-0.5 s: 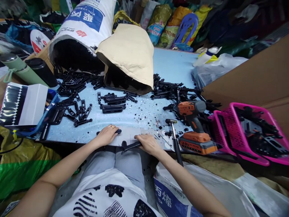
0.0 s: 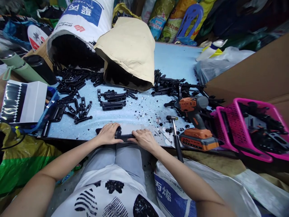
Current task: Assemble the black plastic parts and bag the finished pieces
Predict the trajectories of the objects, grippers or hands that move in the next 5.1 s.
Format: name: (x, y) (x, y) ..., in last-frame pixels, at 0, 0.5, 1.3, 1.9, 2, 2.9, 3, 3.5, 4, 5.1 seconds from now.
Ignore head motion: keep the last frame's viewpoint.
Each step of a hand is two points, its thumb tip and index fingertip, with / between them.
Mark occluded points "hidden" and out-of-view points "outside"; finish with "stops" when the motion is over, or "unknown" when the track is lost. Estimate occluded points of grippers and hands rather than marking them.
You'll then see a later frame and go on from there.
black plastic bar with hinged link: (108, 131) (108, 130) (121, 127) (121, 127) (121, 127) (121, 127) (121, 128) (120, 129) (118, 130) (110, 129)
long black plastic arm: (127, 137) (127, 133) (134, 135) (138, 135) stops
left hand: (123, 141)/(121, 127) (122, 136)/(119, 128) (110, 89)/(109, 88) (132, 101)/(132, 101) (142, 113)/(143, 113) unknown
right hand: (129, 139)/(135, 135) (129, 134)/(136, 131) (137, 136)/(141, 134) (151, 125)/(151, 123) (167, 125)/(165, 123) (177, 130)/(172, 128) (176, 129)/(171, 129) (134, 128)/(133, 128) (130, 128)/(130, 129) (110, 131)/(107, 124)

